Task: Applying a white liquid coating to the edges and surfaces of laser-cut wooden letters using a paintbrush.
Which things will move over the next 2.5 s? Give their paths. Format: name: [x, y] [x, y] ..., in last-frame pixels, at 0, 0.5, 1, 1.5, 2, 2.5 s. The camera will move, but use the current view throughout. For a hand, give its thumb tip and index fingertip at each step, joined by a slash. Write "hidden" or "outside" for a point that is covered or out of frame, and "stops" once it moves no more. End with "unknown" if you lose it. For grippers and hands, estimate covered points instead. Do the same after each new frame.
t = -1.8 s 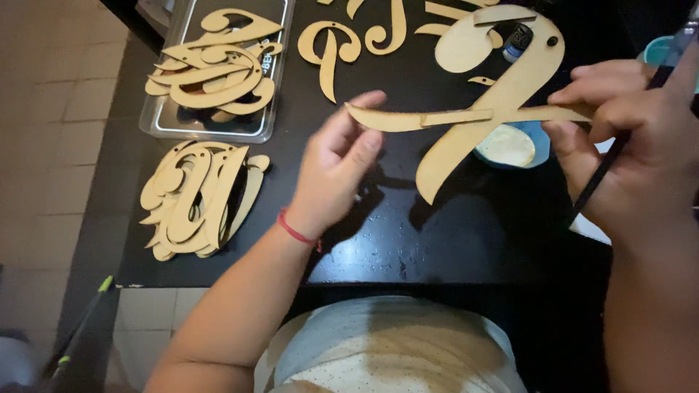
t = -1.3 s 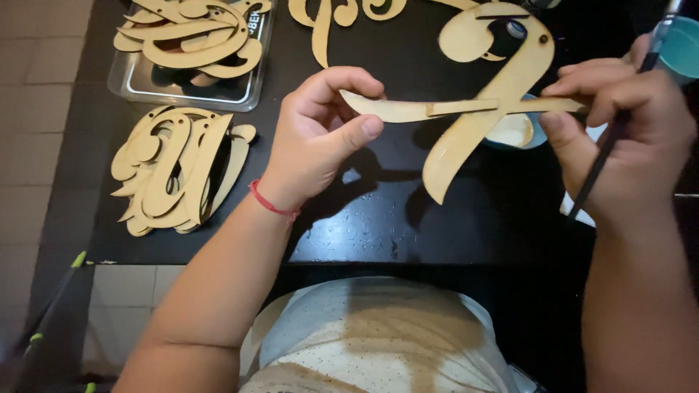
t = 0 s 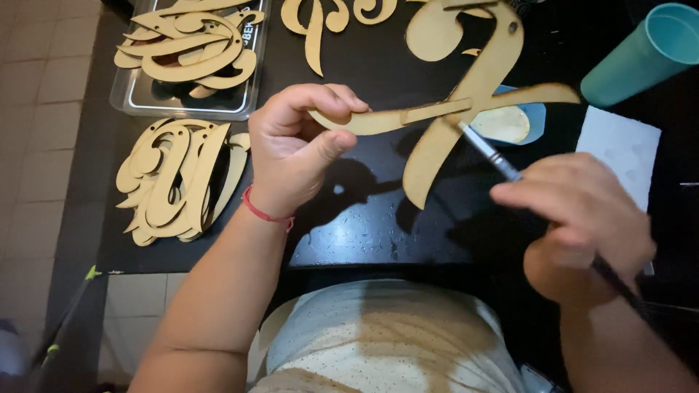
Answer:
wooden script letter X: [467, 104] [460, 117] [465, 119] [473, 124] [468, 134] [464, 145]
black-handled paintbrush: [568, 231] [543, 260] [544, 275] [589, 252] [623, 246] [612, 242]
left hand: [353, 137]/[341, 113] [353, 136]/[343, 111] [358, 139]/[346, 110] [349, 140]/[341, 115] [348, 148]/[340, 124] [355, 150]/[347, 126]
right hand: [557, 243]/[497, 194] [543, 271]/[476, 235] [547, 282]/[478, 253] [594, 251]/[504, 226] [618, 225]/[537, 201] [603, 220]/[528, 209]

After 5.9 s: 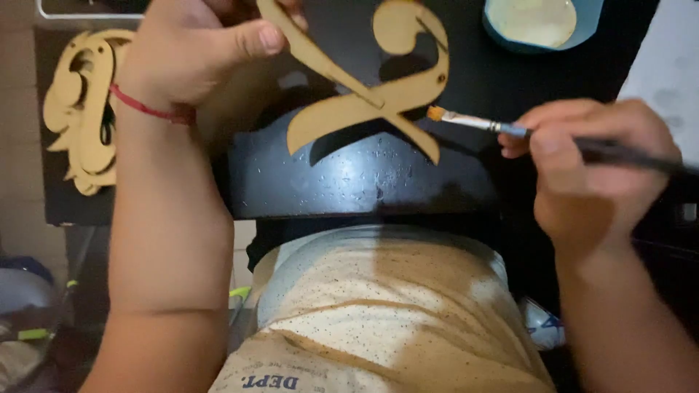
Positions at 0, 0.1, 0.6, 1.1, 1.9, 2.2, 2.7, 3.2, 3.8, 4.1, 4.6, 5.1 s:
wooden script letter X: hidden [383, 109] [387, 105] [387, 100] [392, 102] [394, 106] [394, 106] [406, 106] [408, 106] [410, 113] [404, 112] [390, 105]
black-handled paintbrush: [573, 144] [559, 173] [517, 210] [524, 207] [548, 219] [532, 189] [577, 213] [556, 168] [572, 154] [578, 145] [559, 108] outside
right hand: [536, 121]/[533, 143] [519, 134]/[512, 157] [467, 172]/[471, 181] [481, 179]/[490, 182] [500, 198]/[518, 200] [464, 158]/[471, 161] [519, 189]/[523, 194] [486, 128]/[486, 136] [508, 110]/[505, 123] [520, 97]/[517, 108] [492, 75]/[494, 87] outside

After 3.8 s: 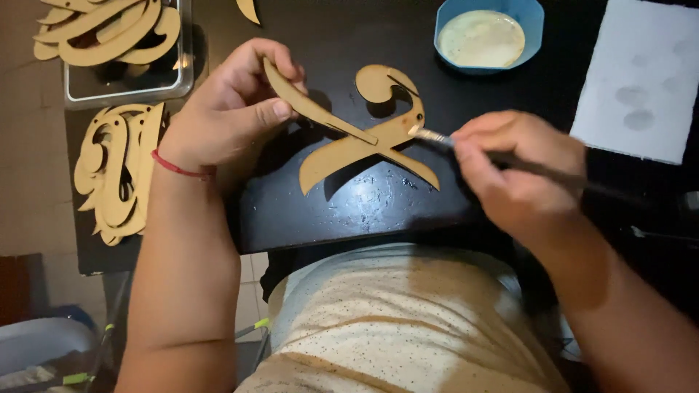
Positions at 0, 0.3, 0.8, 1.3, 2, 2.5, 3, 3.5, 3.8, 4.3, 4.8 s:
wooden script letter X: [375, 141] [377, 147] [373, 146] [359, 142] [342, 116] [323, 130] [324, 138] [331, 144] [333, 147] [335, 152] [334, 154]
black-handled paintbrush: [530, 167] [535, 158] [513, 126] [571, 14] outside [405, 29] [406, 45] [419, 45] [424, 37] [446, 14] [442, 40]
left hand: [293, 110]/[291, 74] [297, 112]/[300, 79] [301, 106]/[310, 70] [292, 91]/[304, 38] [275, 43]/[282, 14] [272, 48]/[304, 27] [286, 51]/[329, 27] [284, 115]/[336, 31] [288, 115]/[336, 30] [289, 121]/[335, 42] [287, 121]/[333, 37]
right hand: [465, 134]/[465, 145] [476, 121]/[475, 130] [450, 103]/[453, 114] outside/[558, 3] outside [371, 32]/[382, 28] [361, 55]/[370, 55] [365, 55]/[370, 67] [361, 46]/[368, 59] [370, 16]/[373, 29] [363, 61]/[371, 72]

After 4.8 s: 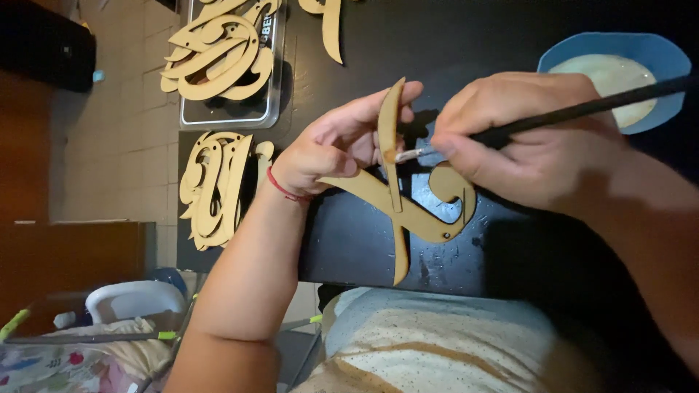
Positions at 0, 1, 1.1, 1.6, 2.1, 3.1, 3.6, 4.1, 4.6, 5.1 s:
wooden script letter X: [398, 209] [389, 192] [387, 184] [390, 177] [384, 181] [381, 178] [377, 182] stops
black-handled paintbrush: [535, 122] [504, 177] [485, 194] [483, 221] [486, 171] [502, 141] [505, 134] [503, 146] [507, 131] [516, 127]
left hand: [354, 173]/[411, 90] [341, 160]/[389, 71] [338, 153]/[380, 66] [347, 144]/[376, 68] [341, 151]/[377, 62] [330, 146]/[373, 76] [328, 149]/[372, 81] [325, 150]/[371, 94] stops
right hand: [438, 137]/[445, 147] [453, 177]/[450, 175] [425, 185]/[432, 179] [409, 183]/[425, 185] [422, 160]/[442, 182] [442, 173]/[454, 175] [447, 165]/[456, 167] [438, 188]/[444, 190] [440, 168]/[455, 173] [446, 166]/[464, 172]

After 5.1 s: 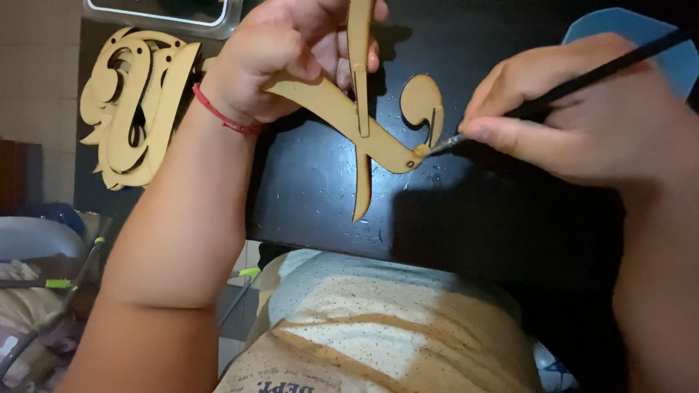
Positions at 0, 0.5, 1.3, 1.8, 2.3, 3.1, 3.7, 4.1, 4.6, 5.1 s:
black-handled paintbrush: [552, 96] [538, 111] [553, 92] [583, 73] [554, 72] [575, 87] [563, 100] [587, 97] [564, 83] [569, 107]
left hand: [305, 79]/[377, 15] [305, 84]/[378, 21] [306, 81]/outside [305, 80]/outside [305, 82]/outside [311, 88]/outside stops
right hand: [457, 129]/[474, 139] [439, 155]/[442, 158] [458, 104]/[485, 129] [507, 74]/[531, 100] [485, 80]/[502, 98] [481, 85]/[497, 107] [470, 97]/[480, 107] [456, 105]/[472, 102] [475, 86]/[485, 97] [458, 108]/[473, 123]

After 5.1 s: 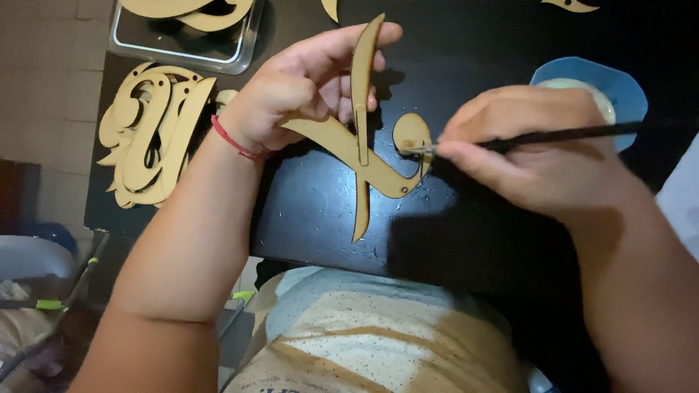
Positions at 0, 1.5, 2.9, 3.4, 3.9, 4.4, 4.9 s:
wooden script letter X: [364, 162] [363, 153] [361, 141] [340, 89] [351, 17] outside outside
black-handled paintbrush: [530, 138] [503, 174] [571, 141] [679, 83] outside outside outside
left hand: [316, 120]/[389, 30] [315, 111]/[379, 25] [305, 101]/outside [263, 71]/outside [430, 69]/outside outside outside
right hand: [440, 137]/[453, 149] [435, 163]/[452, 178] [513, 106]/[517, 132] [692, 44]/[647, 65] outside outside outside

